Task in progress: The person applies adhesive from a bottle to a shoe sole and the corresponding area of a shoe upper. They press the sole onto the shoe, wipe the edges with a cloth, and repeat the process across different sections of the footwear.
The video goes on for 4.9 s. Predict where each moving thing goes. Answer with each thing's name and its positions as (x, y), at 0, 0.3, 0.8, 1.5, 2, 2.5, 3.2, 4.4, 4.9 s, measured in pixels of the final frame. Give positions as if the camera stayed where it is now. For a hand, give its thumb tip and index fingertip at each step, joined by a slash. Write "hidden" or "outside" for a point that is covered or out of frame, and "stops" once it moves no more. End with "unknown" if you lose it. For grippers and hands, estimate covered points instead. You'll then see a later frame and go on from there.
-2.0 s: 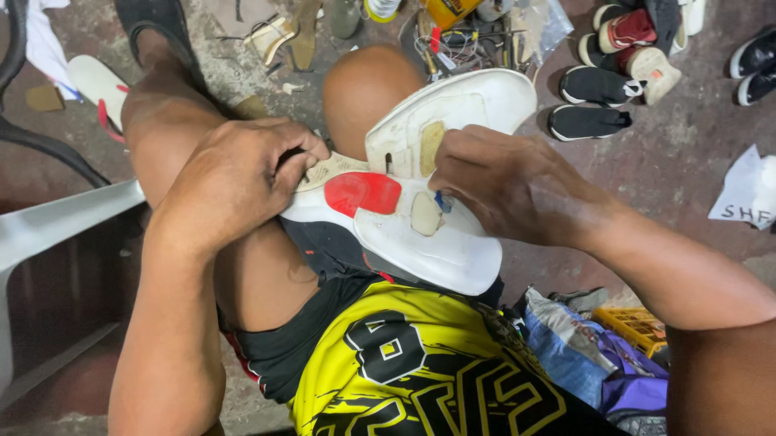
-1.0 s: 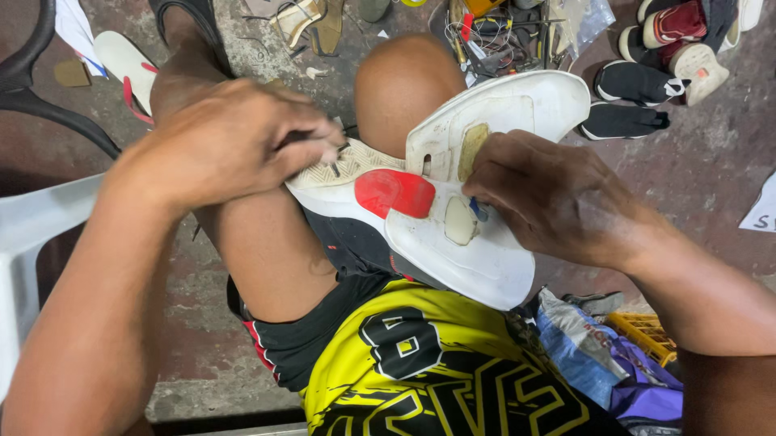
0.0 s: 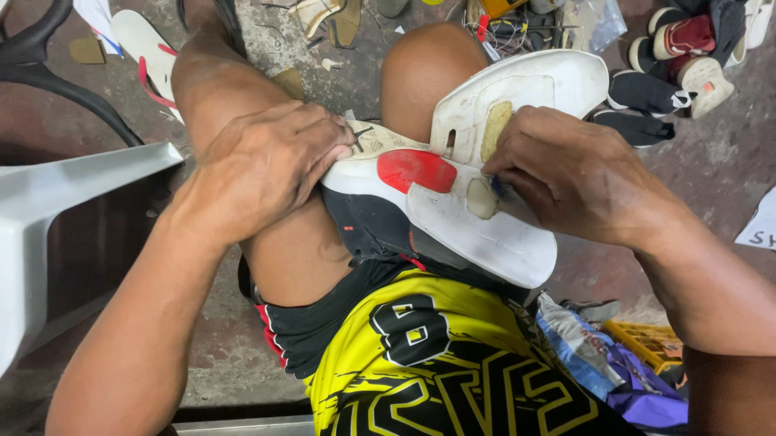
black and white sneaker with loose sole: (424, 200) (423, 196) (420, 199) (426, 211) (427, 211) (428, 215) (411, 234) (320, 200) (318, 185)
small white cloth with blue patch: (500, 189) (500, 186) (494, 187) (502, 200) (502, 187) (500, 204) (337, 187) (334, 173) (332, 135)
left hand: (340, 154)/(339, 137) (341, 148)/(346, 134) (350, 168)/(343, 137) (324, 153)/(332, 120) (337, 182)/(331, 144) (322, 148)/(325, 146) (334, 154)/(337, 153) (313, 229)/(314, 205) (314, 217)/(302, 217)
right hand: (504, 188)/(496, 168) (508, 181)/(498, 166) (499, 185)/(494, 172) (511, 199)/(505, 181) (506, 180)/(501, 168) (511, 190)/(506, 180) (343, 181)/(355, 158) (343, 196)/(335, 141) (348, 130)/(325, 104)

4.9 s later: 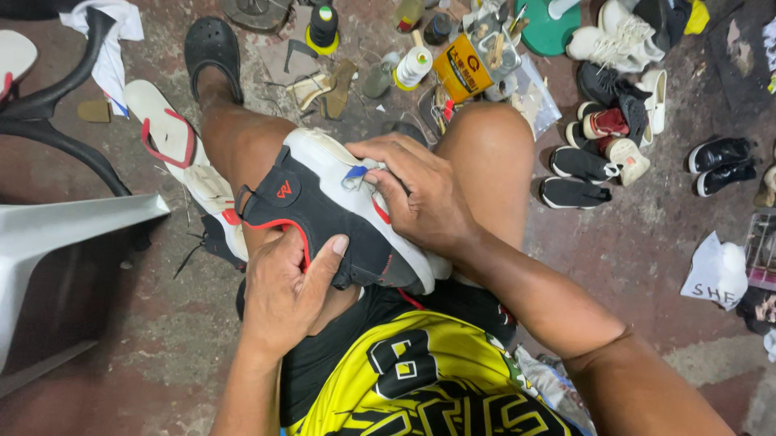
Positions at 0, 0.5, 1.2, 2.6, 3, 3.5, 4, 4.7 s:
black and white sneaker with loose sole: (339, 218) (342, 215) (340, 211) (328, 165) (317, 172) (291, 182) stops
small white cloth with blue patch: (360, 174) (363, 159) (374, 170) (488, 148) (492, 145) (477, 155) (460, 161) (466, 149)
left hand: (340, 243)/(326, 245) (323, 232)/(322, 223) (322, 232)/(319, 229) (305, 137)/(302, 140) (302, 155)/(292, 163) (311, 142)/(298, 139) (446, 148)/(446, 136) (458, 160)/(448, 152)
right hand: (372, 171)/(357, 150) (365, 165)/(362, 124) (369, 174)/(367, 153) (509, 129)/(500, 120) (506, 124)/(495, 117) (481, 146)/(482, 135) (469, 138)/(464, 136) (466, 152)/(454, 142)

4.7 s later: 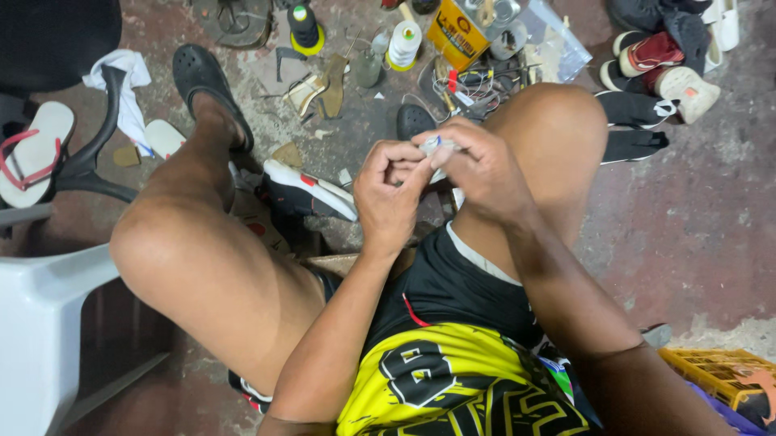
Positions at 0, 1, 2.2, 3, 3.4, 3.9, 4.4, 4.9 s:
small white cloth with blue patch: (438, 149) (458, 98) (409, 97) (402, 123) (400, 127) (398, 103) (445, 127) (477, 134)
small clear glass bottle: (366, 69) (366, 69) (394, 97) (384, 107) (381, 106) (383, 78) (383, 69) (367, 54)
left hand: (433, 162)/(421, 156) (317, 111)/(318, 112) (396, 140)/(390, 116) (390, 149)/(376, 146) (389, 151)/(371, 149) (381, 132)/(374, 105) (383, 127)/(373, 90) (313, 196)/(329, 178)
right hand: (436, 155)/(423, 145) (462, 82)/(454, 79) (405, 99)/(405, 91) (399, 118)/(398, 118) (395, 119)/(394, 121) (393, 99)/(390, 97) (444, 123)/(438, 125) (477, 131)/(471, 132)

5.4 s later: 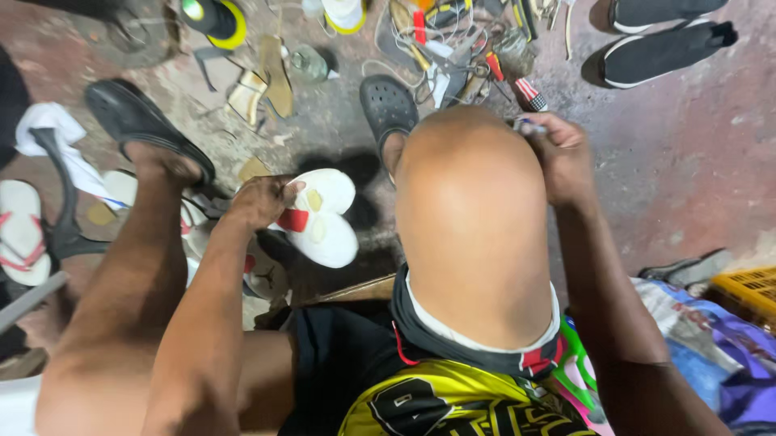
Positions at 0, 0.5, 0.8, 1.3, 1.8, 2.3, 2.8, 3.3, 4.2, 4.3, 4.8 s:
black and white sneaker with loose sole: (297, 220) outside hidden hidden hidden hidden hidden outside outside outside outside
small white cloth with blue patch: (526, 126) (655, 249) outside (394, 340) (408, 296) (373, 339) (363, 336) (354, 339) (268, 372) (266, 359) (283, 351)
left hand: (302, 182)/(296, 187) (279, 224)/(253, 233) (364, 324)/(335, 297) (399, 277)/(378, 239) (300, 345)/(249, 267) (274, 399)/(223, 318) (260, 352)/(225, 312) (258, 399)/(217, 350) (223, 363)/(223, 348) (225, 356)/(218, 344) (226, 346)/(223, 331)
right hand: (525, 127)/(518, 124) (703, 277)/(646, 230) outside (401, 342)/(380, 333) (418, 295)/(394, 289) (380, 347)/(365, 337) (371, 338)/(353, 331) (363, 340)/(345, 337) (265, 364)/(235, 371) (257, 349)/(238, 359) (298, 329)/(249, 347)

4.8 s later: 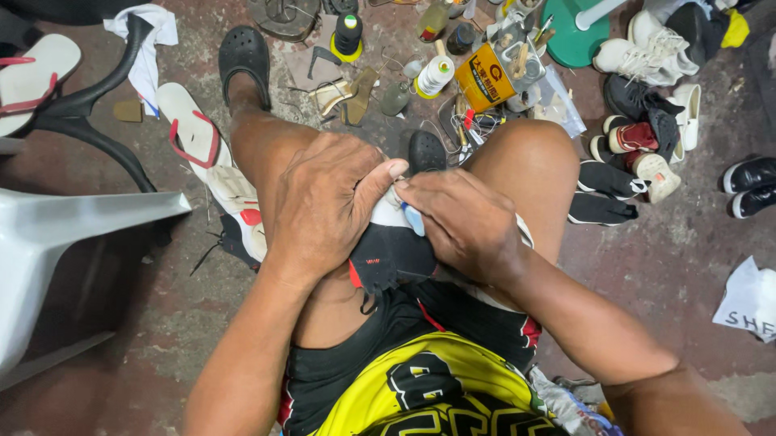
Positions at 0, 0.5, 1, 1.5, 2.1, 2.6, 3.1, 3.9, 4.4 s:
black and white sneaker with loose sole: (394, 242) (395, 239) (397, 231) (390, 231) (404, 226) (407, 226) (395, 226) (406, 239) (413, 242)
small white cloth with blue patch: (409, 212) (403, 203) (380, 188) (371, 187) (405, 192) (383, 183) (391, 185) (411, 193) (408, 197)
left hand: (401, 170)/(380, 171) (351, 150)/(363, 134) (346, 148)/(356, 122) (331, 148)/(337, 115) (332, 143)/(339, 116) (331, 149)/(342, 114) (325, 146)/(337, 121) (382, 171)/(357, 163) (392, 183)/(376, 172)
right hand: (420, 206)/(403, 187) (418, 192)/(398, 182) (389, 182)/(380, 169) (389, 184)/(373, 166) (416, 190)/(392, 163) (393, 168)/(371, 147) (408, 179)/(396, 157) (415, 212)/(416, 181) (405, 213)/(410, 176)

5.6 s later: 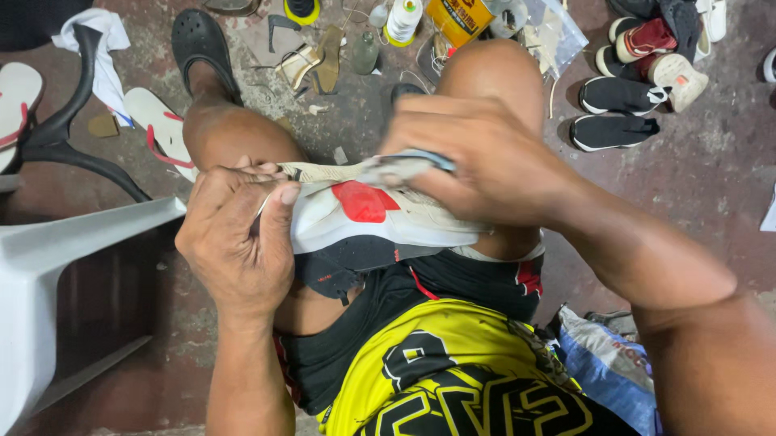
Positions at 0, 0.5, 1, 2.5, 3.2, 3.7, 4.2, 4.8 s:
black and white sneaker with loose sole: (364, 228) (370, 250) (366, 254) (362, 254) (361, 246) (374, 270) (381, 274) (371, 279)
small white cloth with blue patch: (400, 168) (350, 213) (340, 209) (333, 211) (323, 204) (368, 224) (445, 245) (424, 263)
left hand: (290, 183)/(285, 181) (303, 190)/(298, 182) (292, 172)/(294, 183) (251, 168)/(269, 177) (249, 163)/(269, 164) (258, 276)/(284, 250) (352, 352)/(285, 297) (343, 344)/(296, 299)
right hand: (405, 181)/(395, 174) (371, 220)/(361, 201) (384, 220)/(337, 202) (359, 217)/(336, 202) (344, 209)/(329, 192) (393, 220)/(386, 200) (473, 232)/(465, 211) (438, 250)/(433, 226)

